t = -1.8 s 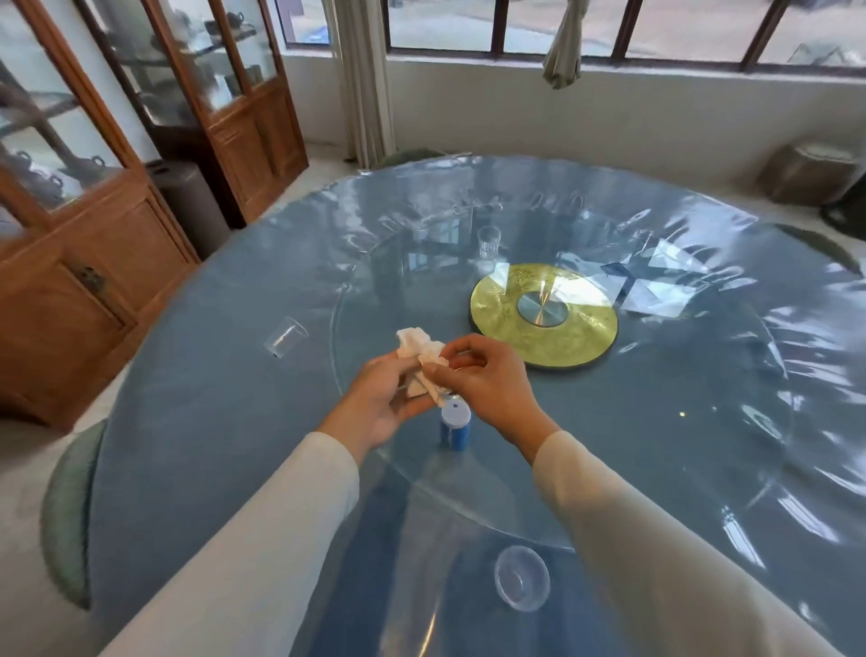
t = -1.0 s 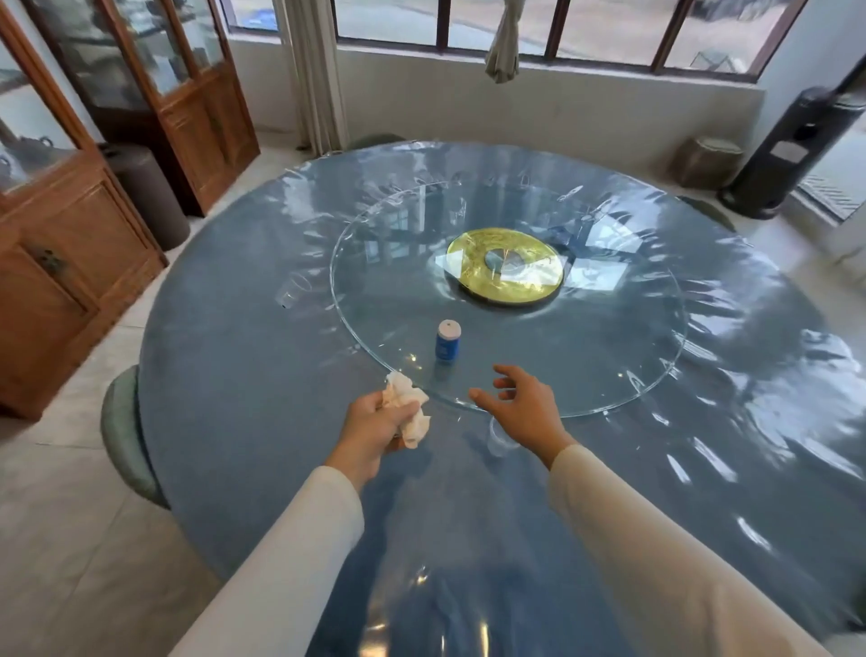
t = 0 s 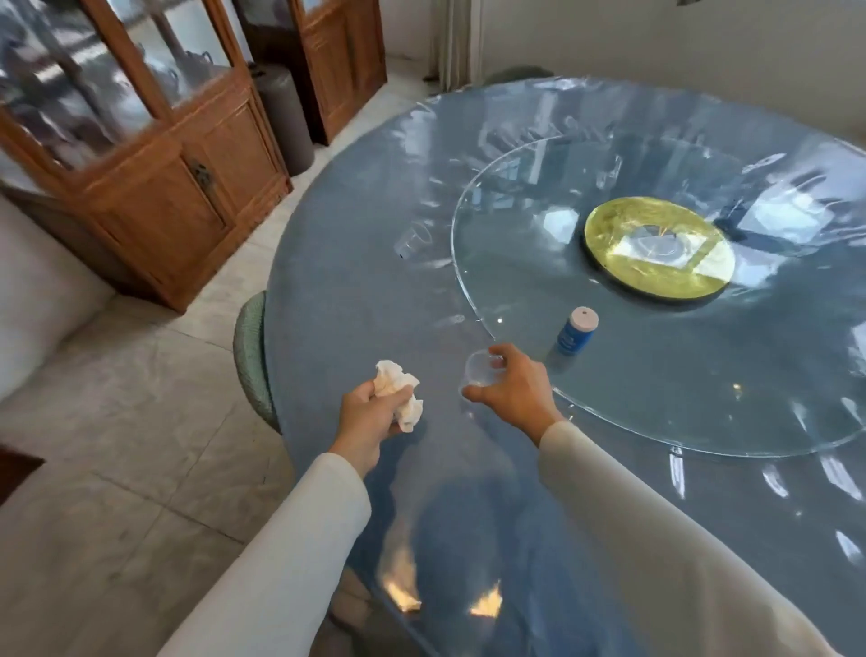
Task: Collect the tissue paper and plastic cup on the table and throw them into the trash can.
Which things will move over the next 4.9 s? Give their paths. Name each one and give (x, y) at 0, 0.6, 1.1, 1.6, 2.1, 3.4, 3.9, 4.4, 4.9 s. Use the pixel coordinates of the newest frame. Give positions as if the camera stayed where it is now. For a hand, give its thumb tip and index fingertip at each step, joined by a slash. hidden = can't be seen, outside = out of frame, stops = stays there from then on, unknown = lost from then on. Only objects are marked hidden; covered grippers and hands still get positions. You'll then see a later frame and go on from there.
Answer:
crumpled white tissue: (399, 393) (140, 298) (188, 211) (284, 162) (360, 155) (374, 149) (347, 148) (351, 147) (425, 125)
clear plastic cup: (483, 371) (288, 282) (306, 226) (355, 213) (373, 211) stops
clear plastic cup: (413, 241) (413, 241) (413, 241) (413, 241) (413, 241) (408, 194) (366, 196) (373, 212) (372, 216)
left hand: (411, 388)/(404, 382) (147, 293)/(150, 286) (193, 207)/(198, 204) (288, 161)/(295, 160) (360, 156)/(369, 160) (375, 149)/(385, 154) (346, 146)/(358, 154) (348, 146)/(358, 155) (423, 125)/(432, 132)
right hand: (463, 392)/(490, 353) (245, 298)/(289, 264) (272, 235)/(310, 213) (323, 206)/(363, 202) (349, 197)/(378, 202) (388, 166)/(424, 182) (340, 174)/(362, 187) (347, 187)/(364, 205) (433, 144)/(471, 159)

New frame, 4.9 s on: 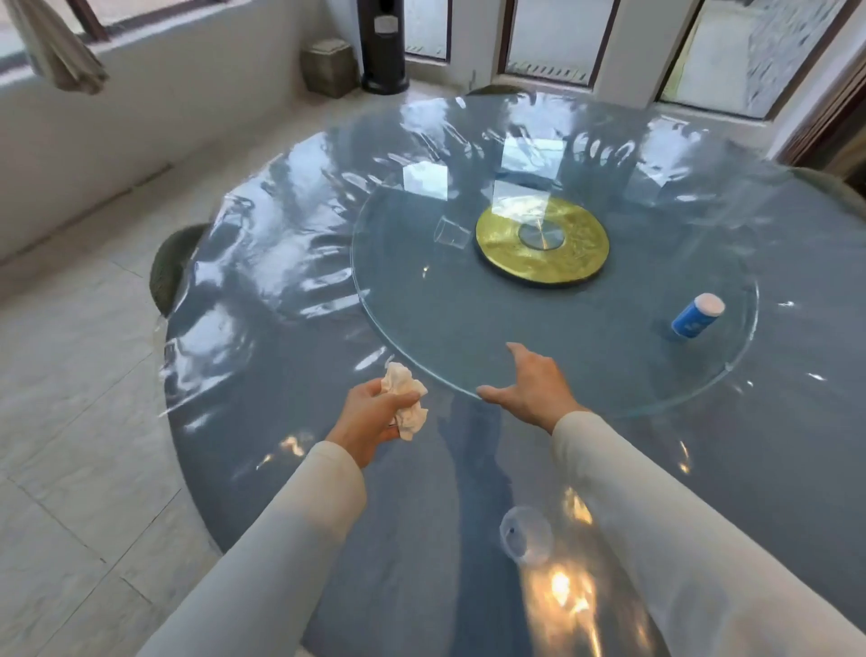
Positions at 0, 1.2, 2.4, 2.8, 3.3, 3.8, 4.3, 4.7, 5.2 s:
crumpled white tissue: (405, 398) (396, 248) (442, 267) (468, 373) (464, 486) (470, 543) (406, 522) (229, 468) outside
clear plastic cup: (525, 536) (525, 536) (525, 536) (525, 536) (525, 536) (518, 536) (485, 484) (309, 419) (64, 344)
clear plastic cup: (525, 534) (525, 534) (525, 534) (525, 534) (525, 534) (518, 532) (485, 481) (308, 415) (64, 340)
clear plastic cup: (452, 233) (441, 233) (479, 256) (529, 368) (525, 509) (520, 535) (484, 484) (295, 416) (31, 333)
left hand: (417, 399)/(415, 392) (404, 244)/(404, 248) (453, 264)/(453, 264) (484, 374)/(483, 367) (482, 490)/(479, 478) (486, 548)/(483, 536) (425, 522)/(418, 506) (246, 462)/(240, 453) outside
right hand: (480, 391)/(514, 348) (433, 241)/(443, 206) (454, 246)/(491, 228) (533, 321)/(548, 339) (502, 528)/(528, 483) (505, 565)/(530, 533) (472, 520)/(493, 465) (276, 442)/(298, 387) outside/(55, 305)

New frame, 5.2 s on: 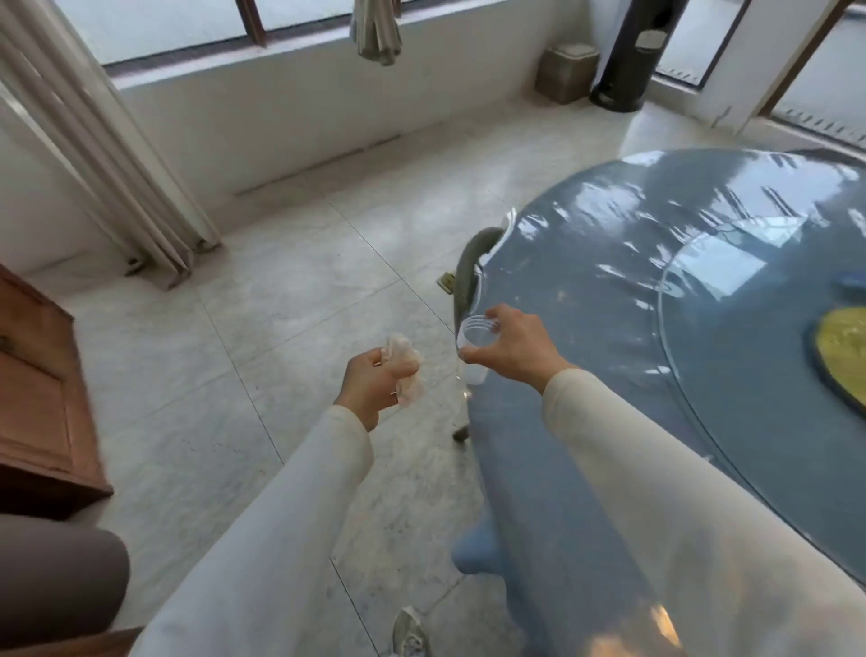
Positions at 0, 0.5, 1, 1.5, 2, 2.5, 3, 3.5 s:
crumpled white tissue: (403, 368) (345, 244) (355, 145) (408, 89) (491, 89) (551, 138) (556, 225) (550, 254)
clear plastic cup: (475, 351) (411, 237) (412, 151) (460, 107) (528, 118) (566, 176) (551, 244) (543, 265)
clear plastic cup: (475, 347) (411, 233) (411, 147) (460, 104) (529, 116) (567, 174) (551, 242) (543, 264)
clear plastic cup: (476, 341) (407, 224) (409, 134) (455, 91) (527, 102) (569, 162) (554, 234) (546, 257)
left hand: (418, 365)/(410, 357) (357, 238)/(352, 240) (364, 140)/(359, 145) (414, 85)/(413, 90) (496, 87)/(496, 91) (555, 138)/(554, 142) (556, 225)/(556, 226) (547, 252)/(551, 255)
right hand: (459, 352)/(487, 316) (389, 229)/(416, 207) (395, 135)/(418, 125) (440, 92)/(464, 90) (512, 100)/(535, 106) (559, 155)/(577, 167) (547, 228)/(563, 240) (538, 253)/(553, 262)

